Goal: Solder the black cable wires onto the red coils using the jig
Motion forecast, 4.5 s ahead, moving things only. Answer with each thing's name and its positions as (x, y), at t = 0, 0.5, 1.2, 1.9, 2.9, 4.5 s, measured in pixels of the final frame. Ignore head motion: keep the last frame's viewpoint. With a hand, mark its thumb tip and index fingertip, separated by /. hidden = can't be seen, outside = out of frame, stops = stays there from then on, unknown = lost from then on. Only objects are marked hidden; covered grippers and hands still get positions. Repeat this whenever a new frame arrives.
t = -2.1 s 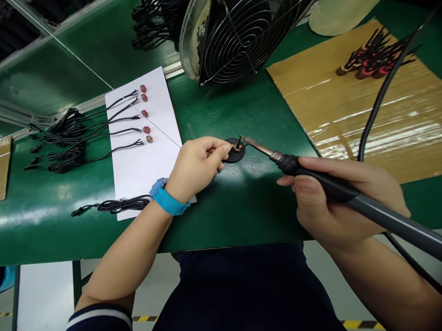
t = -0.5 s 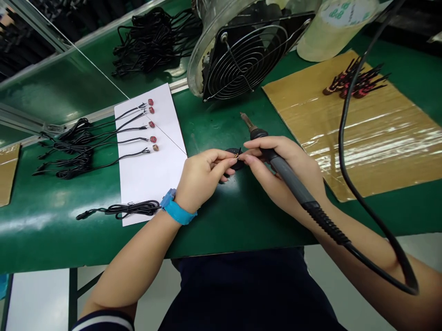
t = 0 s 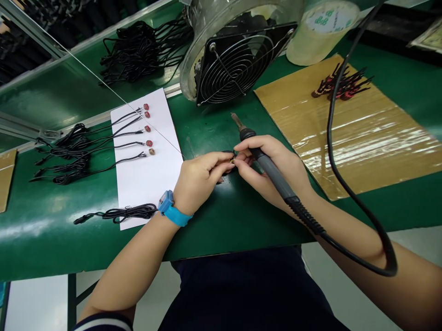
soldering iron: (271, 170) (268, 171) (264, 164) (250, 175) (306, 198) (307, 190)
red coil with black leads: (233, 159) (231, 159) (230, 159) (224, 161) (232, 161) (232, 161)
thin silver solder wire: (152, 126) (150, 133) (151, 134) (145, 130) (153, 136) (154, 134)
left hand: (230, 165)/(235, 158) (230, 162)/(229, 154) (226, 161)/(215, 153) (221, 159)/(210, 152) (226, 160)/(216, 152) (228, 160)/(216, 154)
right hand: (240, 161)/(238, 150) (240, 163)/(239, 157) (233, 165)/(238, 151) (232, 169)/(225, 169) (274, 195)/(279, 177) (270, 186)/(277, 166)

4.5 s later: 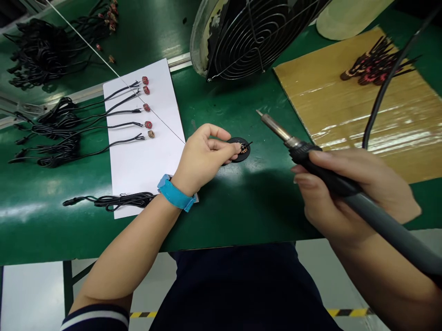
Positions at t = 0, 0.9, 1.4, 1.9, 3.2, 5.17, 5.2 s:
soldering iron: (338, 184) (293, 164) (293, 159) (273, 166) (285, 156) outside hidden
thin silver solder wire: (153, 111) (150, 108) (151, 106) (150, 112) (150, 113) (136, 112) (136, 113)
left hand: (238, 147)/(226, 139) (239, 148)/(234, 145) (240, 154)/(250, 140) (242, 148)/(243, 158) (238, 147)/(239, 155) stops
right hand: (287, 178)/(306, 154) (255, 154)/(258, 139) (252, 153)/(257, 135) (249, 158)/(241, 154) (252, 148)/(254, 140) unknown

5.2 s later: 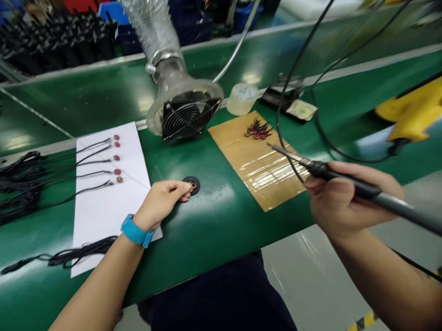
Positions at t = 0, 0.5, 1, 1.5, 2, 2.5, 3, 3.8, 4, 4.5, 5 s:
soldering iron: (351, 184) (393, 70) (314, 94) stops
bundled black cable: (82, 252) (83, 251) (73, 262) (73, 262) (83, 258) (70, 269) (62, 273) (61, 274) (60, 274) (66, 269) (65, 269)
red coil with black leads: (193, 185) (193, 185) (193, 185) (193, 185) (190, 187) (205, 189) (204, 190) (201, 195) (203, 200) (203, 192) (199, 189)
thin silver solder wire: (110, 164) (110, 162) (69, 127) (153, 100) (236, 74) (236, 74) hidden hidden hidden hidden hidden
left hand: (194, 184)/(194, 190) (192, 187)/(190, 188) (170, 179)/(172, 180) (227, 16)/(218, 95) (191, 197)/(191, 192) (188, 200)/(192, 192) (189, 205)/(189, 190) (185, 206)/(190, 194) (184, 204)/(187, 192) (185, 204)/(189, 191) (182, 200)/(186, 189)
right hand: (330, 179)/(329, 166) (369, 60)/(356, 75) (306, 115)/(304, 129) (219, 177)/(214, 167) (193, 189)/(192, 190) (201, 202)/(200, 188) (195, 196)/(201, 194) (189, 202)/(198, 198) (180, 202)/(193, 200) (193, 198)/(200, 199) (188, 202)/(199, 196)

